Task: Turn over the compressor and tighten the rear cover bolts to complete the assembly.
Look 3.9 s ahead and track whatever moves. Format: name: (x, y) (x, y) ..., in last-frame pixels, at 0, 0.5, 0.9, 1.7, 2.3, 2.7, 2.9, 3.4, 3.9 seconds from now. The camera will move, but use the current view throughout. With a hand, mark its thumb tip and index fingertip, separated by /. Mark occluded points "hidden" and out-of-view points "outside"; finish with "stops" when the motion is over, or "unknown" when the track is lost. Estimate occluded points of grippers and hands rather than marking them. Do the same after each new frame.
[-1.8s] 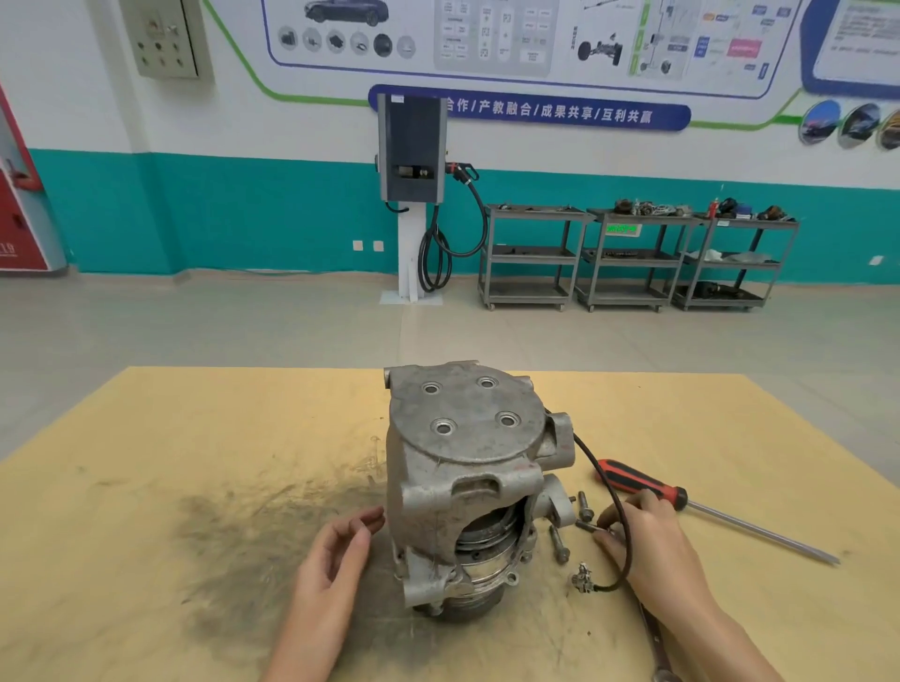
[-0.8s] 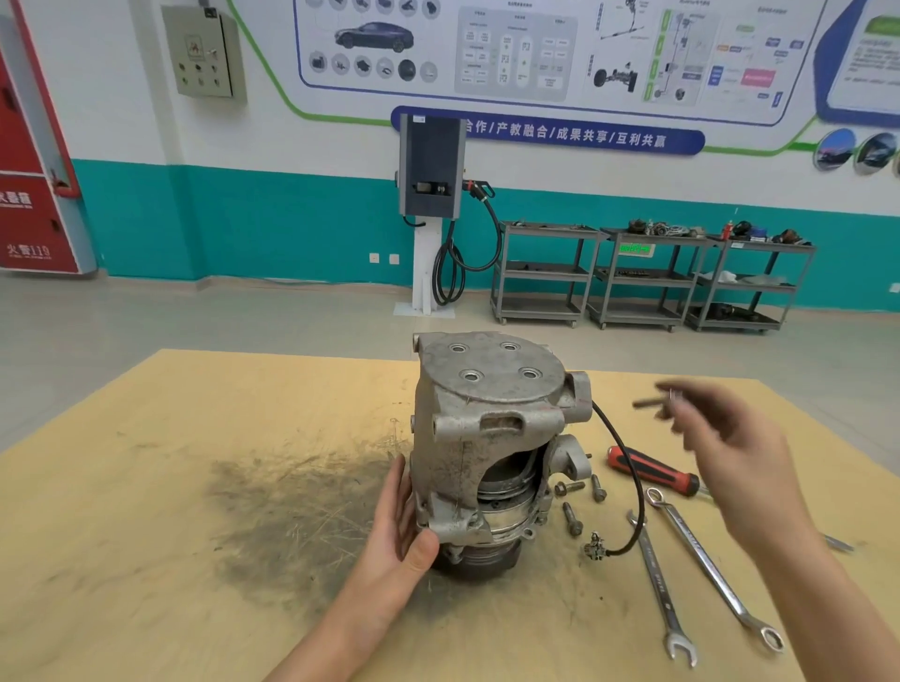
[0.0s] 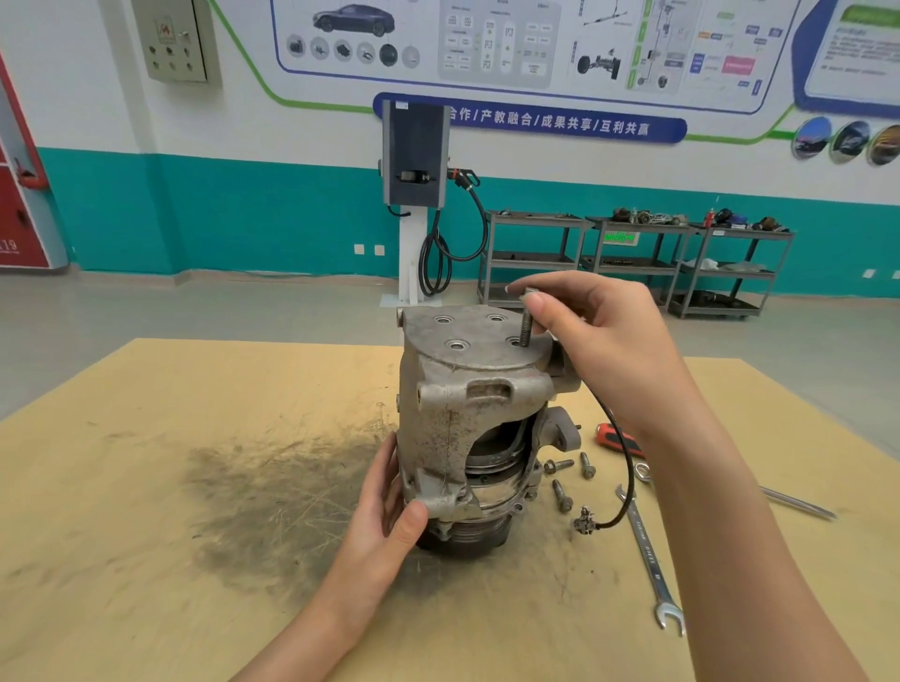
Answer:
right hand: (525, 292)/(509, 277) (522, 313)/(514, 305) (521, 315)/(503, 306) (519, 323)/(499, 317) (498, 315)/(506, 322) (498, 317)/(511, 325) (516, 310)/(502, 303) (515, 325)/(501, 323) (500, 317)/(514, 330)

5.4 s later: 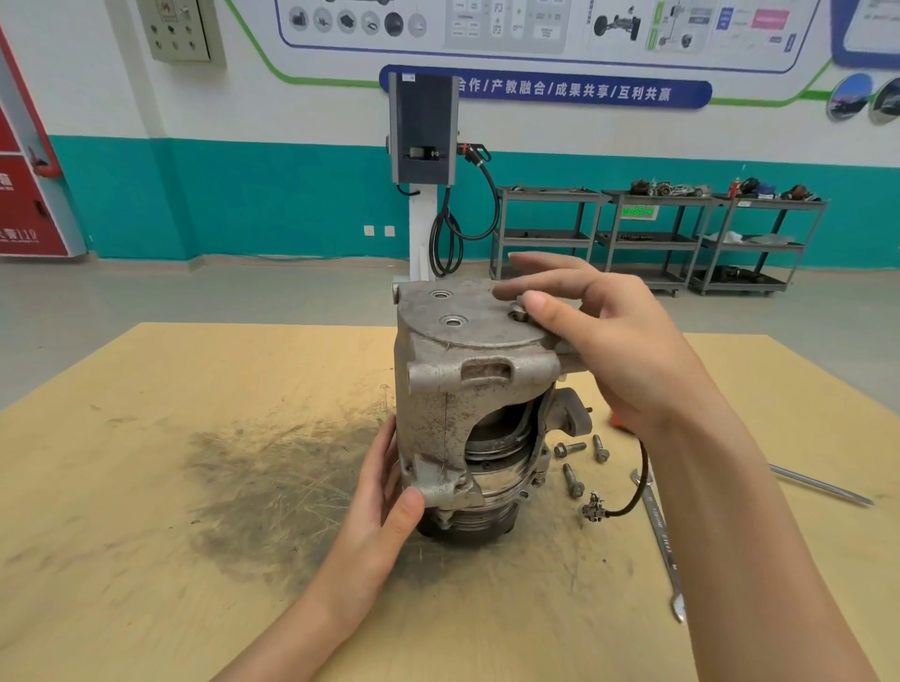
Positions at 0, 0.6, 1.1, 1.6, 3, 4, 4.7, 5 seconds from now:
right hand: (514, 295)/(492, 291) (500, 294)/(522, 303) (495, 286)/(512, 298) (514, 287)/(504, 289) (507, 296)/(499, 299) (504, 303)/(509, 313) (509, 304)/(501, 308) (505, 303)/(520, 308)

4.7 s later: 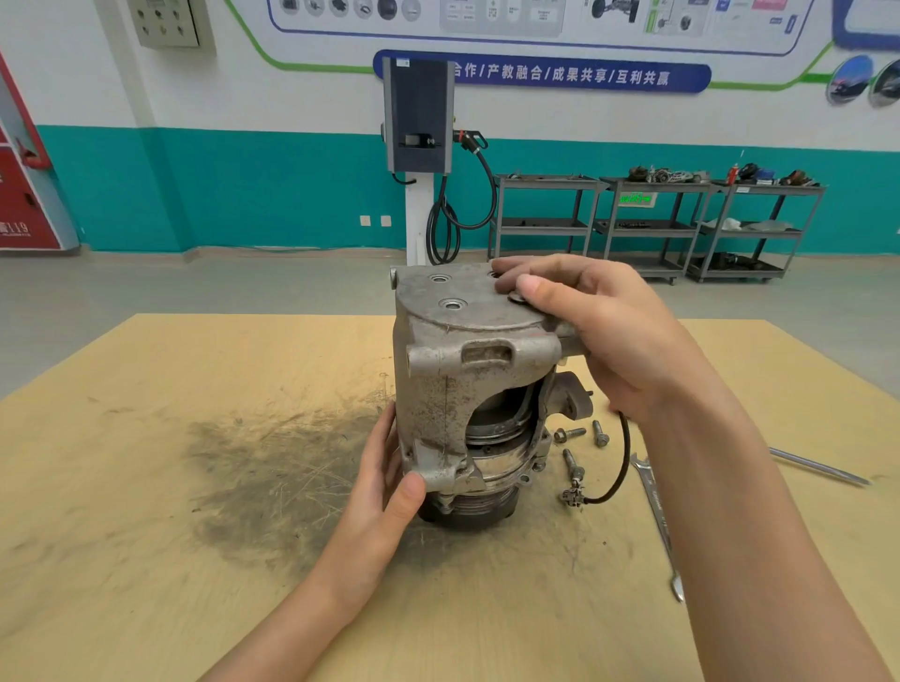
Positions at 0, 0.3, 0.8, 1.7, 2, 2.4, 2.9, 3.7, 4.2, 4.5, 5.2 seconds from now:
steel flange bolt: (599, 433) (599, 433) (599, 433) (599, 433) (599, 433) (599, 433) (599, 433) (611, 340) (616, 295) (472, 278) (452, 287)
right hand: (508, 287)/(500, 291) (504, 285)/(519, 291) (510, 291)/(500, 288) (512, 288)/(502, 292) (498, 284)/(519, 293) (493, 285)/(517, 297) (501, 285)/(511, 300) (572, 432)/(600, 421) (626, 285)/(626, 267) (480, 257)/(482, 234) (436, 259)/(428, 240)

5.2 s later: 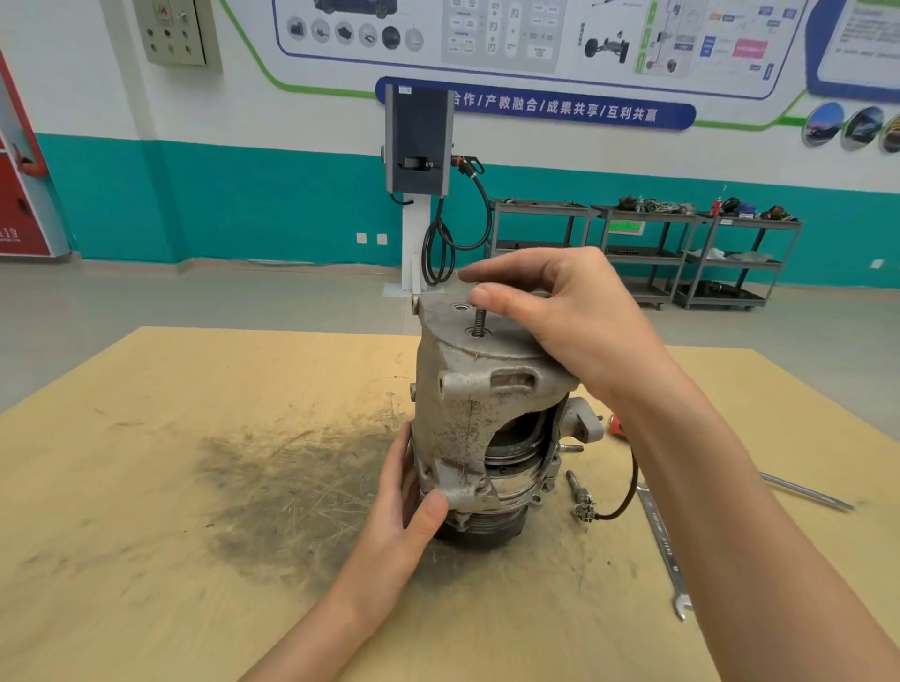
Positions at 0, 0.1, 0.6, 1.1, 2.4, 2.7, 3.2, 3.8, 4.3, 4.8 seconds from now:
right hand: (466, 292)/(458, 274) (463, 300)/(449, 282) (451, 302)/(465, 296) (460, 315)/(454, 318) (454, 320)/(477, 317) (466, 319)/(460, 317) (454, 322)/(462, 323) (447, 324)/(473, 318) (463, 321)/(472, 317) (464, 318)/(467, 313)

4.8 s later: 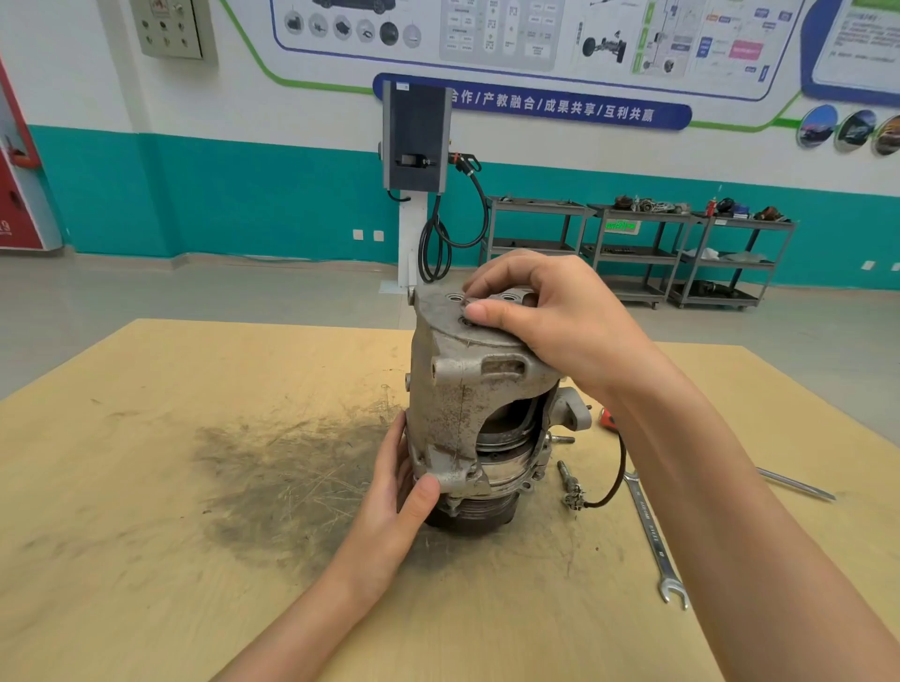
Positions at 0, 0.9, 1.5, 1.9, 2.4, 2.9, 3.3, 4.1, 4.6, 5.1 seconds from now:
right hand: (457, 306)/(460, 302) (454, 307)/(451, 303) (465, 309)/(446, 306) (437, 308)/(459, 303) (438, 304)/(454, 301) (443, 313)/(460, 306) (437, 316)/(470, 313) (451, 315)/(460, 306) (444, 313)/(462, 306) (454, 315)/(474, 315)

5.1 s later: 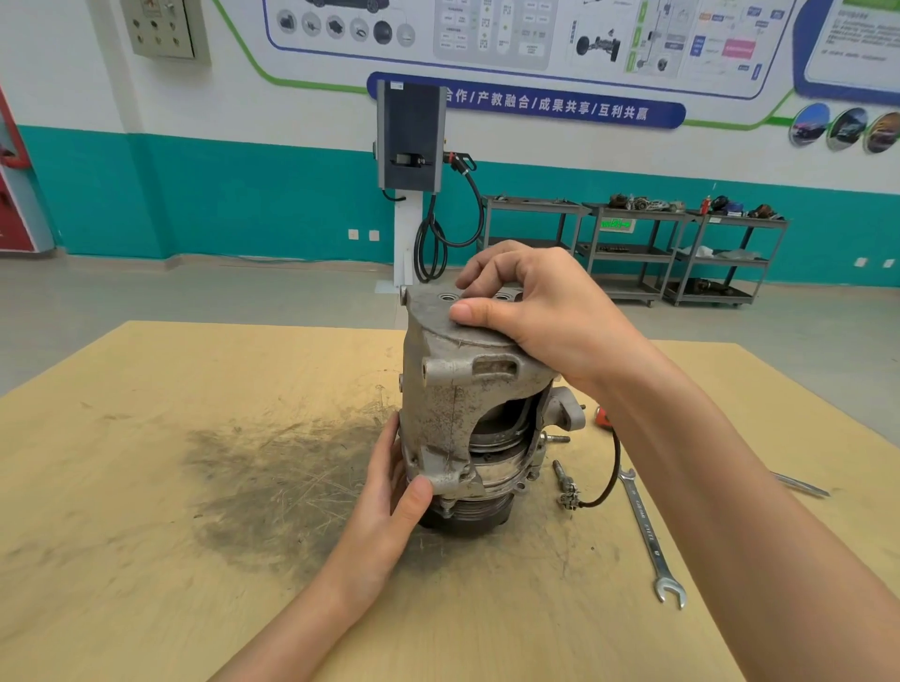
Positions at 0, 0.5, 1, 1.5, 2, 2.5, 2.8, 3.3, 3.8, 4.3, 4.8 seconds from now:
steel flange bolt: hidden (460, 311) (463, 310) (461, 316) (461, 316) (460, 316) (460, 316) (460, 312) (460, 309) (459, 305) (475, 256)
right hand: (445, 315)/(466, 315) (447, 312)/(442, 304) (465, 313)/(454, 305) (427, 296)/(473, 312) (439, 313)/(467, 305) (420, 302)/(462, 301) (432, 300)/(455, 297) (416, 300)/(459, 284) (418, 300)/(460, 291) (436, 307)/(434, 290) (462, 241)/(459, 236)

